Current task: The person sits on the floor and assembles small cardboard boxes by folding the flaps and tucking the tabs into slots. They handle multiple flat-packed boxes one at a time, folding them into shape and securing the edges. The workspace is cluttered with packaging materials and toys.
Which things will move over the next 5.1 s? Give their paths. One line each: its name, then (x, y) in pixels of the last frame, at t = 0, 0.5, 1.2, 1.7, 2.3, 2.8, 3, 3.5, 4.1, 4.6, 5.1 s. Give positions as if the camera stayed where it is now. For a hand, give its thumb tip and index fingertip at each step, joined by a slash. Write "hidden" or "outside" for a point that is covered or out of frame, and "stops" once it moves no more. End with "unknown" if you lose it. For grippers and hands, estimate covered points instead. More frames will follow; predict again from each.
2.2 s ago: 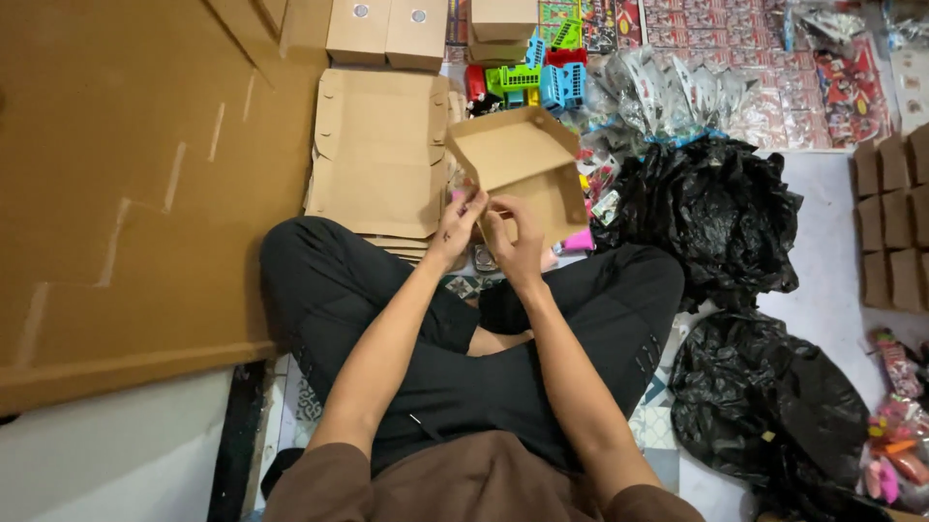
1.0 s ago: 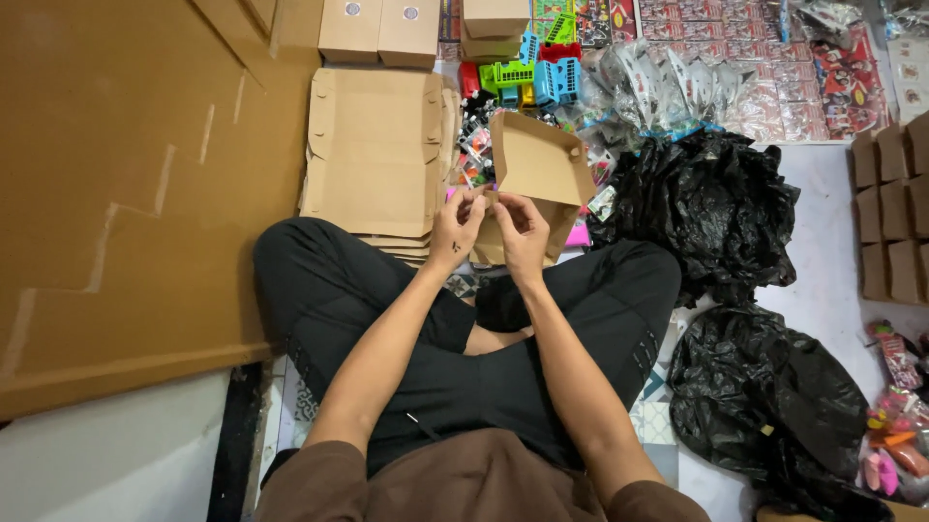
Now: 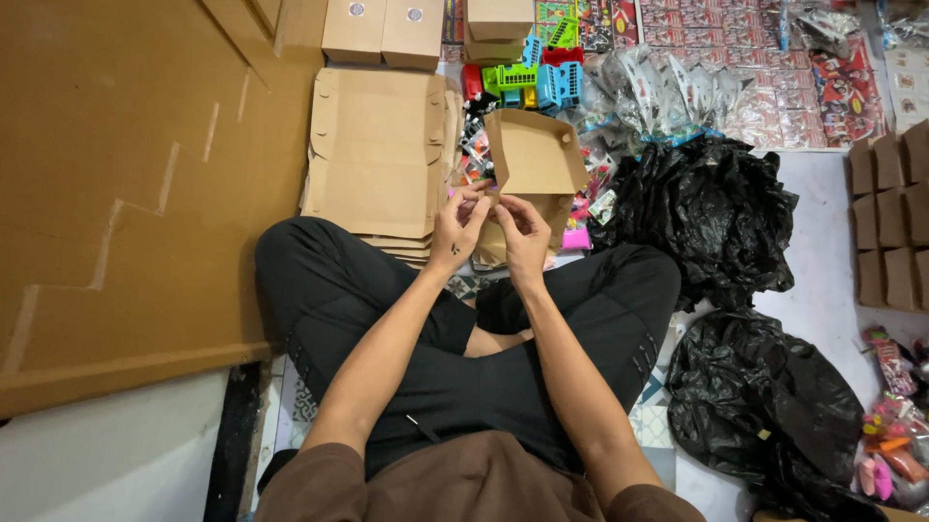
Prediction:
open brown cardboard clamshell box: (533, 188) (524, 189) (532, 190) (534, 193) (524, 191) (521, 189) (516, 184) (516, 167) (525, 181) (502, 159) (503, 154)
left hand: (490, 199)/(485, 205) (490, 204)/(481, 211) (484, 201)/(481, 201) (493, 200)/(489, 204) (490, 199)/(491, 187) (487, 203)/(492, 194) (487, 202)/(489, 197) (483, 200)/(486, 192) (482, 197)/(485, 189) (478, 188)/(473, 182) (472, 176)/(463, 167)
right hand: (496, 208)/(502, 196) (494, 209)/(498, 196) (496, 208)/(500, 196) (499, 209)/(505, 198) (496, 209)/(501, 200) (492, 209)/(492, 200) (493, 209)/(499, 200) (481, 214)/(481, 210) (485, 201)/(486, 196) (485, 199)/(476, 193) (461, 201)/(461, 195)

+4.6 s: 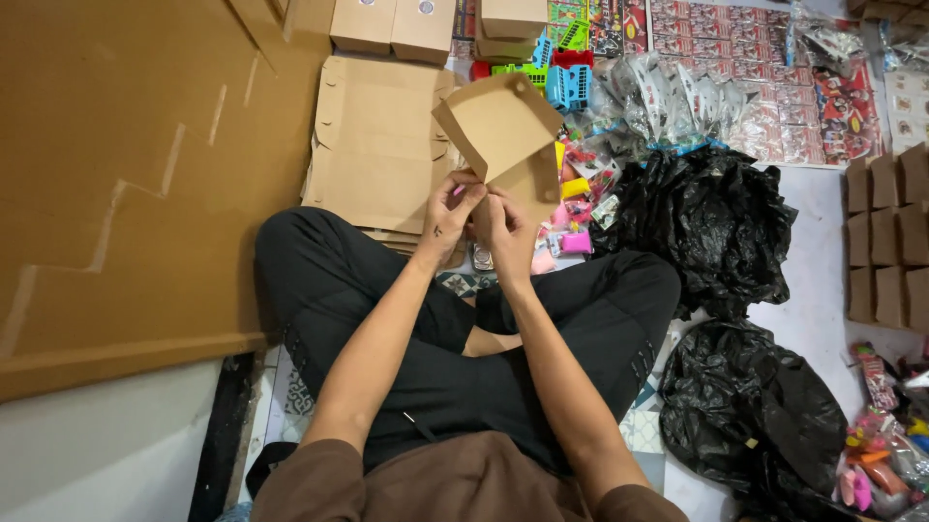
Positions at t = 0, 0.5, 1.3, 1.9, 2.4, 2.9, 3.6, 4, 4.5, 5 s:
open brown cardboard clamshell box: (509, 160) (510, 155) (442, 143) stops
black plastic bag: hidden hidden (752, 213) (750, 202) (768, 199) (648, 141) (526, 142) (515, 172) (504, 171) (533, 180)
left hand: (488, 189)/(483, 182) (482, 176)/(472, 167) (558, 181)/(566, 163) (697, 214)/(713, 206) (757, 196)/(742, 185) (586, 97)/(596, 73) (509, 156)/(515, 150) (488, 149)/(498, 123) (492, 146)/(485, 130) (514, 187)/(501, 145)
right hand: (494, 200)/(485, 193) (470, 201)/(471, 195) (707, 214)/(719, 206) (700, 222)/(698, 216) (762, 220)/(793, 215) (684, 156)/(724, 127) (575, 139)/(575, 122) (549, 179)/(554, 165) (517, 181)/(532, 148) (558, 187)/(565, 165)

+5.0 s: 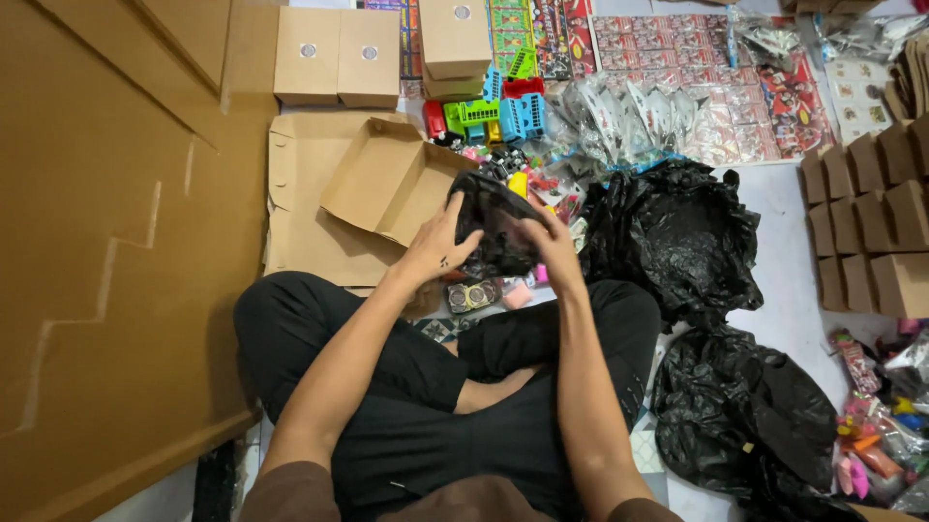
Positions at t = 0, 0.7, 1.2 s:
black plastic bag: (496, 228) (513, 249) (512, 254)
left hand: (479, 235)/(461, 191) (485, 249)/(485, 223) (509, 262)/(484, 252)
right hand: (525, 226)/(528, 202) (542, 218)/(552, 201) (542, 229)/(539, 213)

